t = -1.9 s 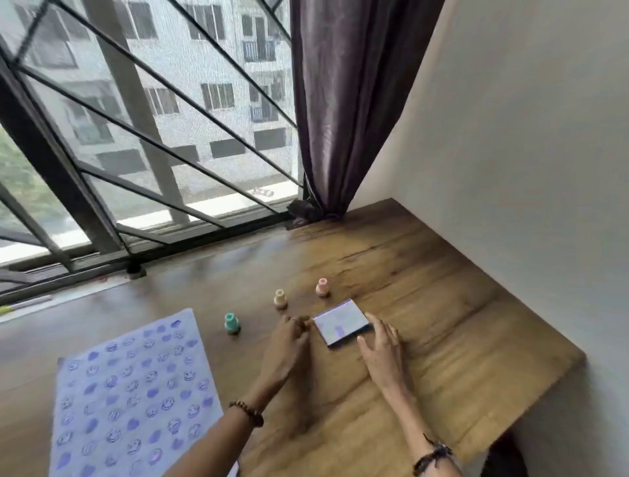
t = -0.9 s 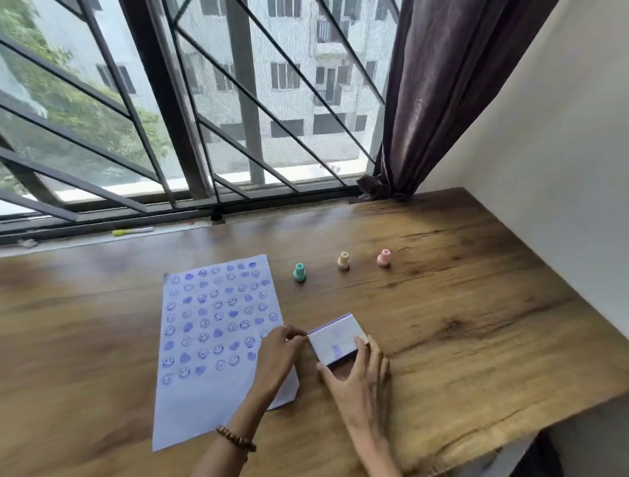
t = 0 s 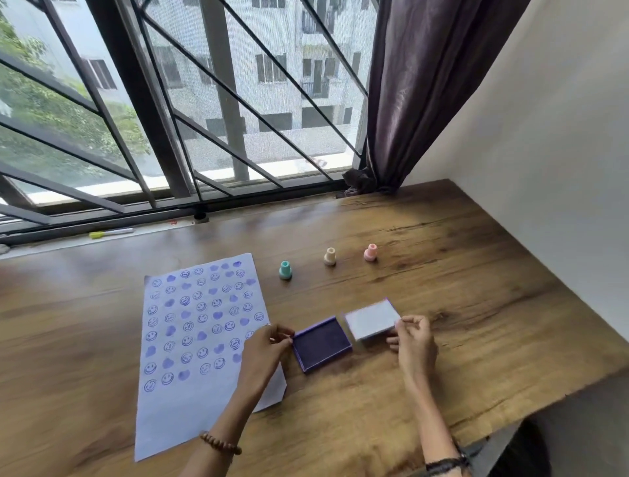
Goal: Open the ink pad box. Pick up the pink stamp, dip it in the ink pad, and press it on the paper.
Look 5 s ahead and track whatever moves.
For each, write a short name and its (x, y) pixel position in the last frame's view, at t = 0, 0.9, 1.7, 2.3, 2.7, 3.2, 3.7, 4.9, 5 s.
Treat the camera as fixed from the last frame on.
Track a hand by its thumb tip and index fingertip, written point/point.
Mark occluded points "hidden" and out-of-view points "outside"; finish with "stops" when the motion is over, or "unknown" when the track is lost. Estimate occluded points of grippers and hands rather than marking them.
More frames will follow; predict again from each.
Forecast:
pink stamp: (371, 253) (372, 249) (330, 307) (337, 343) (316, 336) (309, 353) (269, 347) (274, 335) (297, 326)
yellow smiley stamp cap: hidden hidden (321, 309) (289, 319) stops
left hand: (287, 341)/(295, 336) (372, 263)/(385, 246) (325, 310)/(326, 299) (294, 327)/(294, 309) (311, 369)/(295, 322) (309, 369)/(295, 321) (239, 392)/(224, 330) (237, 395)/(225, 332) (238, 386)/(225, 332)
right hand: (399, 324)/(401, 324) (372, 257)/(374, 245) (337, 297)/(333, 310) (344, 340)/(336, 336) (314, 328)/(312, 331) (307, 339)/(305, 341) (261, 349)/(263, 343) (271, 336)/(268, 332) (293, 327)/(292, 322)

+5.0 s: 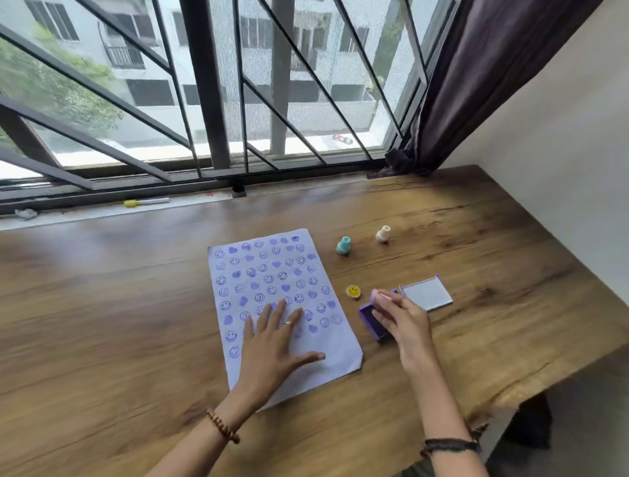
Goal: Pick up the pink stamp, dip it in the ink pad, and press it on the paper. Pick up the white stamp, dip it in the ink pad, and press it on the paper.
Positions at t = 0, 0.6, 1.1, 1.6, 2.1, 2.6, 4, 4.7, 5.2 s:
pink stamp: (380, 297) (412, 289) (394, 272) (400, 255) (419, 241) (418, 234) stops
white stamp: (383, 234) (383, 234) (383, 234) (383, 234) (383, 234) (383, 234) (408, 302) (401, 309) (406, 305)
yellow smiley stamp cap: (353, 291) (359, 284) (381, 273) hidden hidden hidden hidden hidden hidden
left hand: (323, 351)/(299, 303) (364, 284)/(363, 283) (386, 274)/(385, 269) (399, 260)/(394, 255) (410, 252)/(414, 244) (396, 253)/(401, 250) (363, 294)/(364, 285) (385, 333)/(366, 295) (385, 334)/(365, 298)
right hand: (375, 298)/(373, 294) (409, 289)/(406, 282) (390, 278)/(390, 265) (392, 267)/(394, 257) (415, 244)/(422, 241) (413, 248)/(419, 244) (411, 296)/(410, 302) (407, 308)/(403, 307) (411, 297)/(409, 303)

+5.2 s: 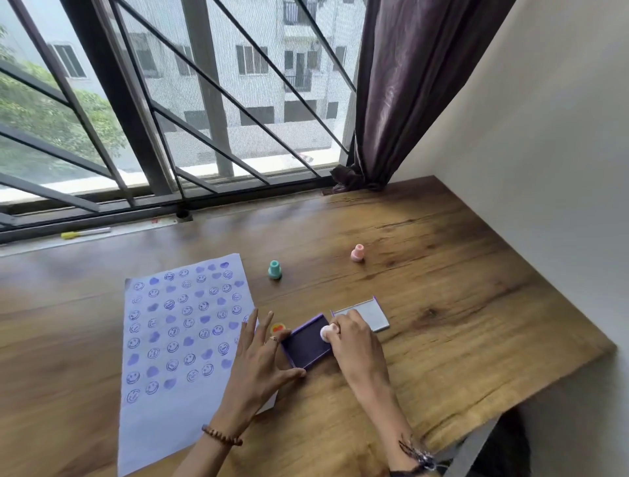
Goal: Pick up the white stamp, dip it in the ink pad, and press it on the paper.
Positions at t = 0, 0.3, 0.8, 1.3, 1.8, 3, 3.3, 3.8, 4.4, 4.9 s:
white stamp: (328, 333) (326, 334) (295, 339) (151, 415) (130, 413) (309, 313) (303, 316) (287, 306) (299, 288) (322, 255)
orange heart stamp cap: (278, 329) (278, 329) (278, 329) (278, 329) (278, 329) (280, 330) (280, 316) (277, 306) hidden hidden
left hand: (306, 366)/(290, 326) (306, 367)/(290, 325) (193, 368)/(193, 331) (129, 400)/(147, 368) (123, 393)/(145, 368) (277, 327)/(285, 321) (279, 319)/(279, 319) (274, 306)/(280, 307) (287, 294)/(286, 292) (324, 273)/(325, 256)
right hand: (331, 325)/(332, 330) (326, 327)/(327, 329) (297, 335)/(289, 341) (140, 415)/(143, 410) (113, 443)/(111, 436) (307, 310)/(306, 316) (299, 316)/(301, 317) (282, 308)/(281, 304) (290, 294)/(295, 291) (320, 255)/(324, 254)

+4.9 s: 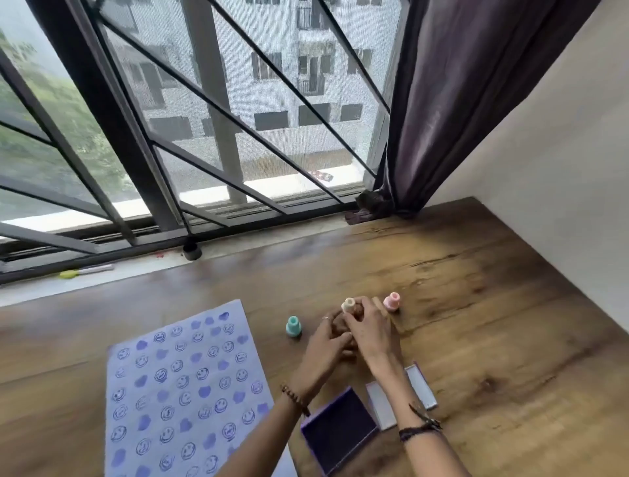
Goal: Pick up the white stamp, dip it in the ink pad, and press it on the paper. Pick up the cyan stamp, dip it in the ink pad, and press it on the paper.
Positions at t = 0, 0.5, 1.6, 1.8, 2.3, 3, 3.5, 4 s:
purple ink pad tray: (339, 430) (339, 430) (339, 430) (339, 430) (329, 440) stops
cyan stamp: (293, 326) (293, 326) (344, 397) (349, 411) (340, 419) (287, 463) outside outside
left hand: (353, 333)/(354, 310) (301, 352)/(290, 340) (304, 390)/(299, 377) (312, 400)/(297, 356) (325, 466)/(318, 399) outside/(186, 408) outside/(124, 460) outside/(136, 459)
right hand: (347, 307)/(351, 303) (306, 337)/(312, 323) (349, 388)/(338, 399) (353, 398)/(349, 413) (340, 413)/(334, 405) (277, 469)/(281, 456) outside outside

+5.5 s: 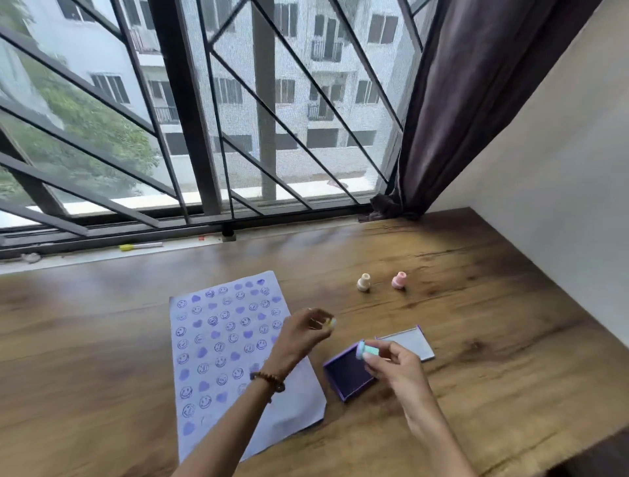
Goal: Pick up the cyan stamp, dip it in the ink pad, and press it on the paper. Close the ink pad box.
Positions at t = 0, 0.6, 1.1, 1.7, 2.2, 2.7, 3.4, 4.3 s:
purple ink pad tray: (350, 372) (350, 372) (350, 372) (350, 372) (368, 362) (360, 359) (345, 363) (345, 363)
white ink pad lid: (409, 345) (409, 345) (409, 345) (409, 345) (403, 349) (397, 348) (355, 368) (356, 383)
cyan stamp: (367, 350) (344, 310) (336, 299) (316, 298) stops
yellow-green stamp cap: (330, 323) (334, 310) hidden hidden hidden hidden hidden hidden
left hand: (330, 324)/(332, 319) (337, 314)/(341, 301) (333, 308)/(325, 297) (317, 305)/(308, 289) (396, 376)/(377, 323) (376, 360)/(373, 336) (317, 389)/(316, 350) (318, 390)/(318, 355)
right hand: (364, 354)/(362, 343) (345, 316)/(344, 305) (334, 308)/(335, 298) (322, 305)/(321, 292) (408, 358)/(423, 350) (416, 351)/(425, 342) (349, 395)/(356, 376) (335, 416)/(361, 373)

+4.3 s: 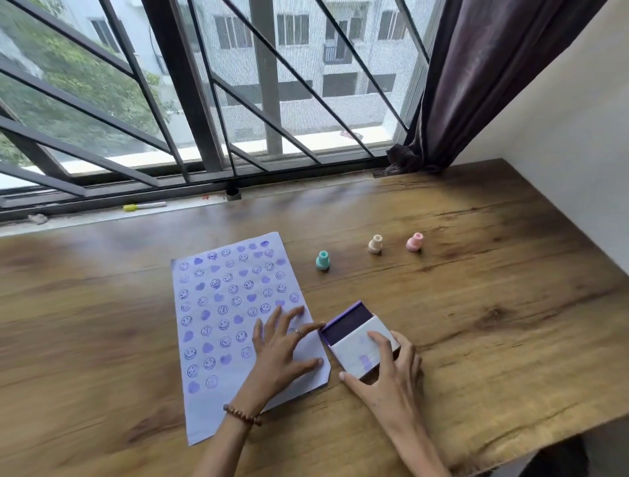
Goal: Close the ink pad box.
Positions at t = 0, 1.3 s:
purple ink pad tray: (352, 329) (435, 286)
white ink pad lid: (364, 347) (431, 282)
left hand: (323, 354)/(323, 320) (413, 316)/(417, 291)
right hand: (340, 380)/(368, 338) (431, 300)/(443, 294)

